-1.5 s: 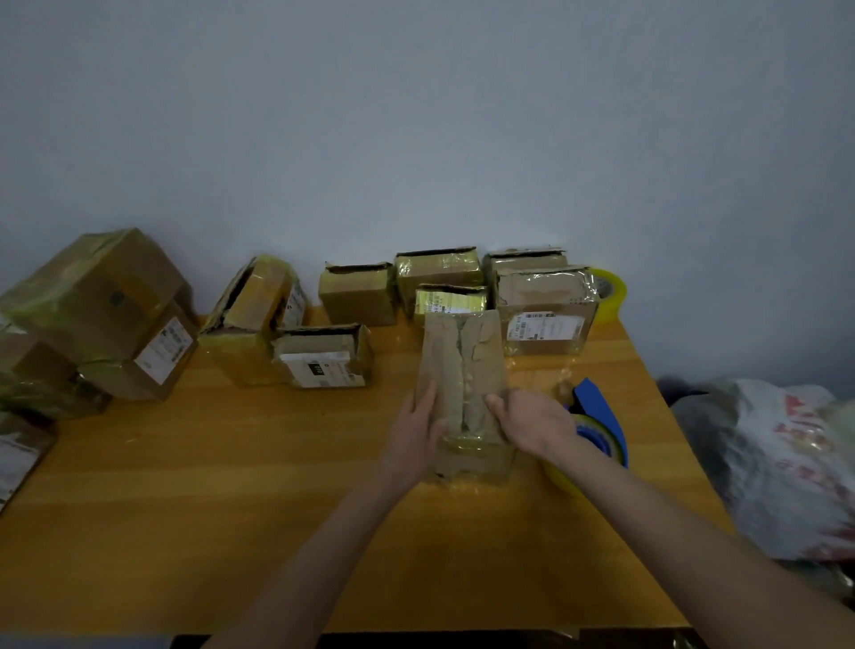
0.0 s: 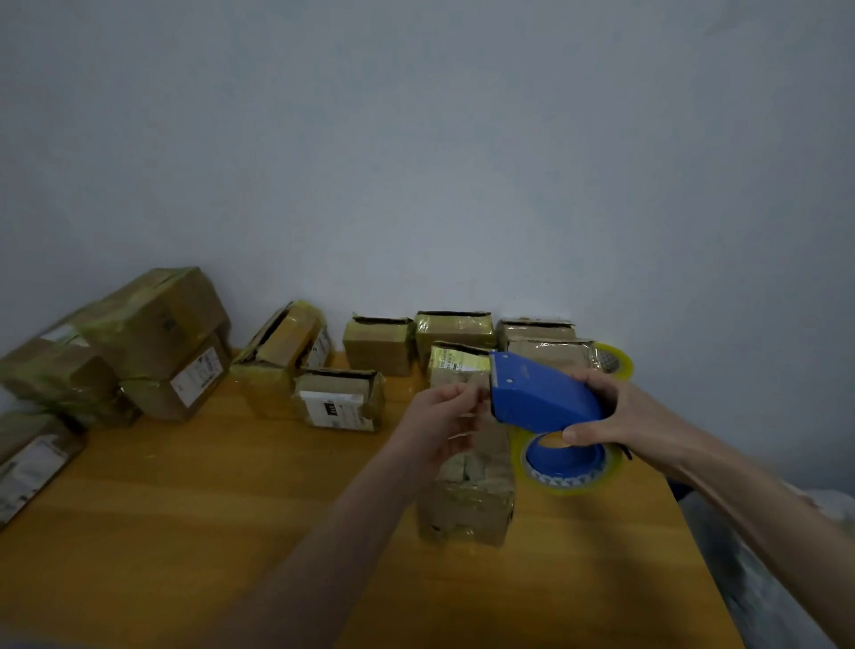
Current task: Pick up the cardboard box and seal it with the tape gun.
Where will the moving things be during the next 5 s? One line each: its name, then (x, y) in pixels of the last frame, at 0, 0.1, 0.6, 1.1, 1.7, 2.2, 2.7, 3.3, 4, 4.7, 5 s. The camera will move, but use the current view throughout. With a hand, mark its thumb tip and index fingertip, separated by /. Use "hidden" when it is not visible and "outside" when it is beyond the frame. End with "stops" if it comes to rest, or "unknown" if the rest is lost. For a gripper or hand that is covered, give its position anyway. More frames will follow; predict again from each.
long cardboard box with torn top seam: (470, 475) (470, 475) (470, 475) (470, 475) (470, 475) (470, 475) (474, 445) (472, 446) (468, 444) (466, 446) (459, 446)
blue tape gun with yellow tape roll: (556, 418) (552, 419) (533, 449) (607, 480) (595, 491) (570, 504) (568, 510) (598, 509) (578, 529) (575, 500) (581, 495)
left hand: (479, 389)/(492, 400) (461, 389)/(487, 403) (457, 437)/(452, 425) (391, 464)/(386, 453) (399, 473)/(385, 461) (410, 475)/(378, 446) (474, 521)/(493, 463) (462, 528)/(483, 467) (460, 529)/(484, 469) (448, 485)/(444, 437) (422, 467)/(426, 451)
right hand: (562, 446)/(546, 387) (558, 448)/(544, 390) (537, 475)/(520, 413) (619, 504)/(590, 446) (605, 513)/(582, 463) (580, 533)/(555, 478) (561, 538)/(556, 484) (609, 542)/(577, 473) (562, 539)/(545, 502) (569, 466)/(585, 474) (473, 481)/(503, 456)

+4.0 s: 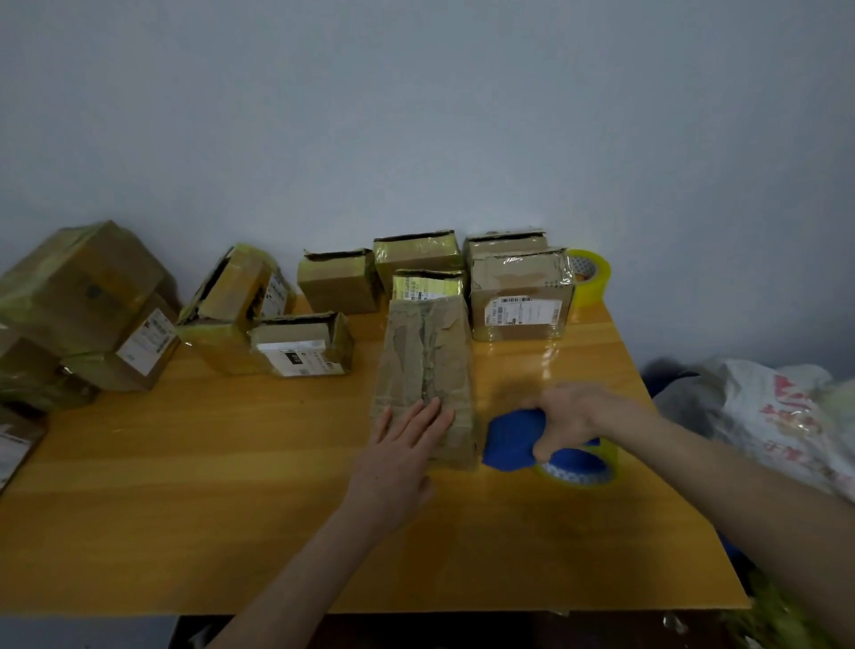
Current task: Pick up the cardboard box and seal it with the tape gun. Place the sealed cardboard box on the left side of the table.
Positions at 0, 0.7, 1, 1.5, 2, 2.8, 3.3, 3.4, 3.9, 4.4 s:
long cardboard box with torn top seam: (426, 380) (426, 382) (420, 383) (423, 385) (428, 383) (428, 380) (430, 379) (430, 379) (437, 381) (316, 270)
blue tape gun with yellow tape roll: (550, 446) (553, 416) (568, 410) stops
left hand: (432, 462)/(448, 402) (411, 424)/(401, 376) (385, 408)/(390, 390) (383, 413)/(379, 395) (415, 442)/(376, 387) (425, 396)/(373, 367) (414, 395)/(387, 379) (396, 390)/(389, 386) (398, 360)/(378, 357) (247, 309)/(238, 281)
right hand: (535, 458)/(519, 422) (541, 383)/(560, 388) (438, 415)/(470, 384) (459, 411)/(470, 390) (439, 436)/(479, 377) (423, 400)/(470, 365) (436, 395)/(466, 389) (443, 391)/(464, 387) (438, 375)/(475, 363) (318, 303)/(345, 269)

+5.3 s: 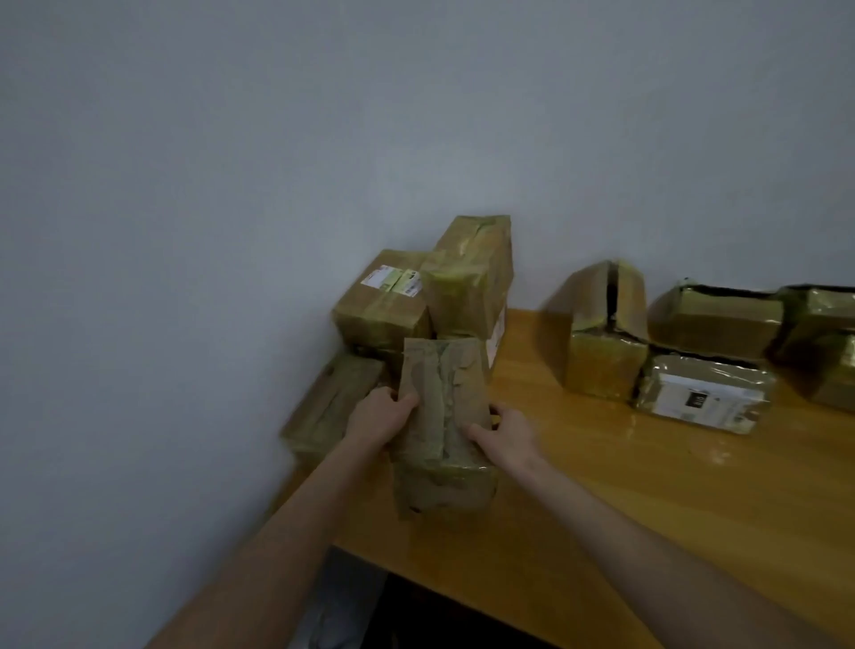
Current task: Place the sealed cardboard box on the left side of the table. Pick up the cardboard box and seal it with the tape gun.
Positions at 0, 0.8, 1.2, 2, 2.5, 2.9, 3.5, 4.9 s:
long cardboard box with torn top seam: (445, 423) (397, 416) stops
small cardboard box with white label: (704, 392) (704, 392) (700, 386) outside outside outside outside outside
left hand: (419, 388)/(411, 410) (583, 370)/(574, 350) (683, 386)/(644, 373) outside outside outside/(842, 467) outside outside
right hand: (461, 421)/(481, 406) (633, 390)/(650, 383) (737, 391)/(754, 382) outside outside outside outside outside

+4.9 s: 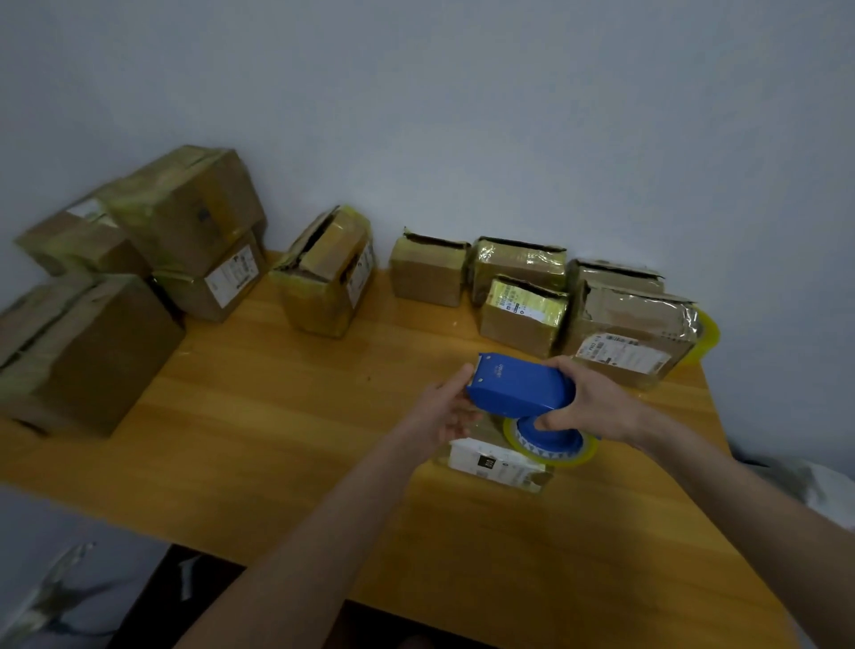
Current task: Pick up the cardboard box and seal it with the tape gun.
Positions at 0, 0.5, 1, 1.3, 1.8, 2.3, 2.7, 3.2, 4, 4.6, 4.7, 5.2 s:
blue tape gun with yellow tape roll: (532, 405) (528, 404) (518, 401) (534, 408) (525, 409) (527, 408) (623, 455) (601, 462) (609, 476) (622, 459) (639, 442) (615, 430)
small cardboard box with white label: (494, 452) (494, 452) (494, 452) (494, 452) (494, 452) (498, 453) (503, 440) (497, 436) (499, 437) (503, 436) (501, 434) (498, 403)
left hand: (473, 368)/(478, 390) (456, 384)/(466, 389) (436, 381)/(432, 387) (418, 397)/(412, 405) (423, 408)/(415, 370) (455, 440)/(459, 396) (451, 433)/(465, 392) (540, 471)/(542, 415) (528, 471)/(541, 417) (562, 477)/(543, 419) (573, 450)/(537, 405) (501, 458)/(528, 399)
right hand: (535, 426)/(531, 379) (529, 425)/(527, 375) (526, 421)/(515, 368) (539, 427)/(524, 375) (521, 421)/(512, 370) (533, 424)/(516, 372) (645, 481)/(619, 426) (611, 488)/(599, 422) (620, 490)/(588, 430) (619, 463)/(604, 424) (631, 441)/(623, 402) (607, 436)/(623, 416)

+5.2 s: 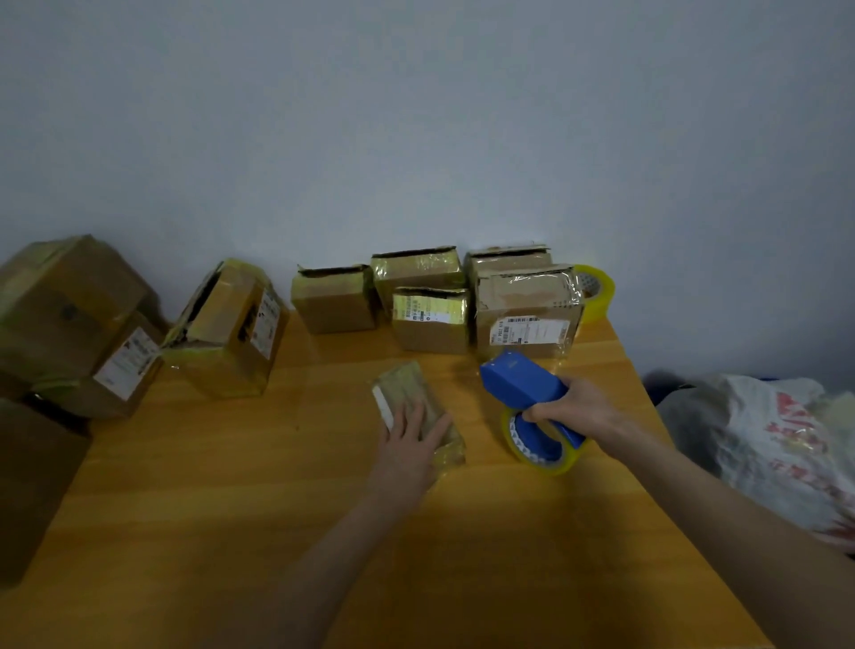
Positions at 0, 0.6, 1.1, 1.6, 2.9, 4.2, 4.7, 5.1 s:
blue tape gun with yellow tape roll: (534, 408) (529, 399) (483, 428) (523, 440) (508, 452) (521, 434) (526, 423) (527, 428)
left hand: (437, 469)/(446, 404) (438, 387)/(423, 370) (414, 426)/(417, 434) (368, 442)/(367, 453) (401, 481)/(440, 422) (417, 474)/(441, 420) (430, 474)/(441, 414) (344, 455)/(344, 441)
right hand: (521, 419)/(535, 394) (540, 432)/(522, 377) (492, 455)/(461, 384) (537, 463)/(502, 404) (511, 476)/(493, 412) (509, 444)/(503, 413) (522, 400)/(530, 424) (511, 397)/(524, 391)

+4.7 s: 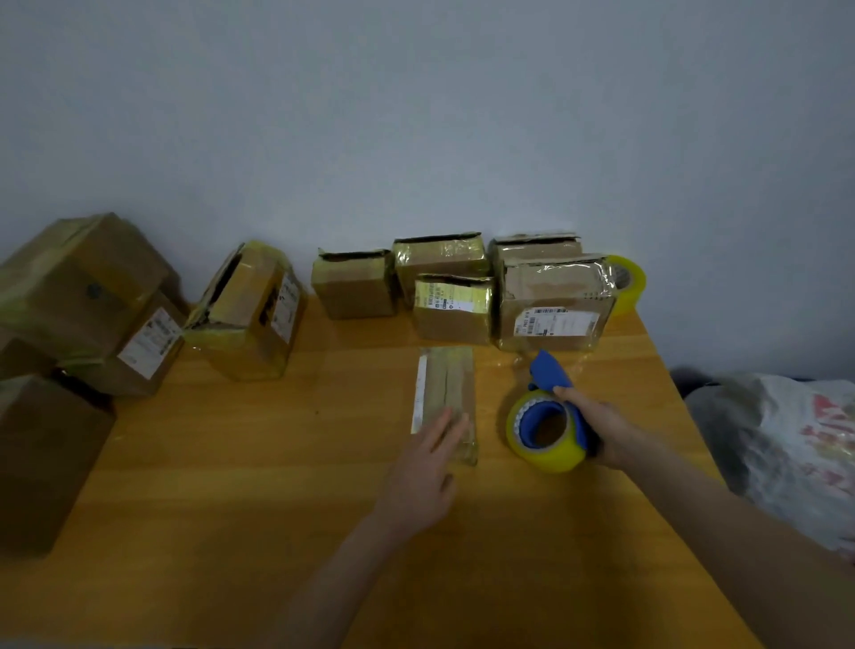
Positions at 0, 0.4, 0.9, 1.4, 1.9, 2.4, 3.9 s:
left hand: (452, 466)/(465, 406) (365, 443)/(364, 429) (414, 440)/(421, 438) (425, 448)/(416, 442) (453, 441)/(424, 390) (454, 419)/(408, 373) (459, 421)/(447, 377)
right hand: (547, 394)/(554, 419) (537, 390)/(550, 384) (460, 425)/(464, 412) (460, 443)/(470, 420) (448, 429)/(477, 405) (442, 448)/(451, 405) (567, 441)/(574, 429)

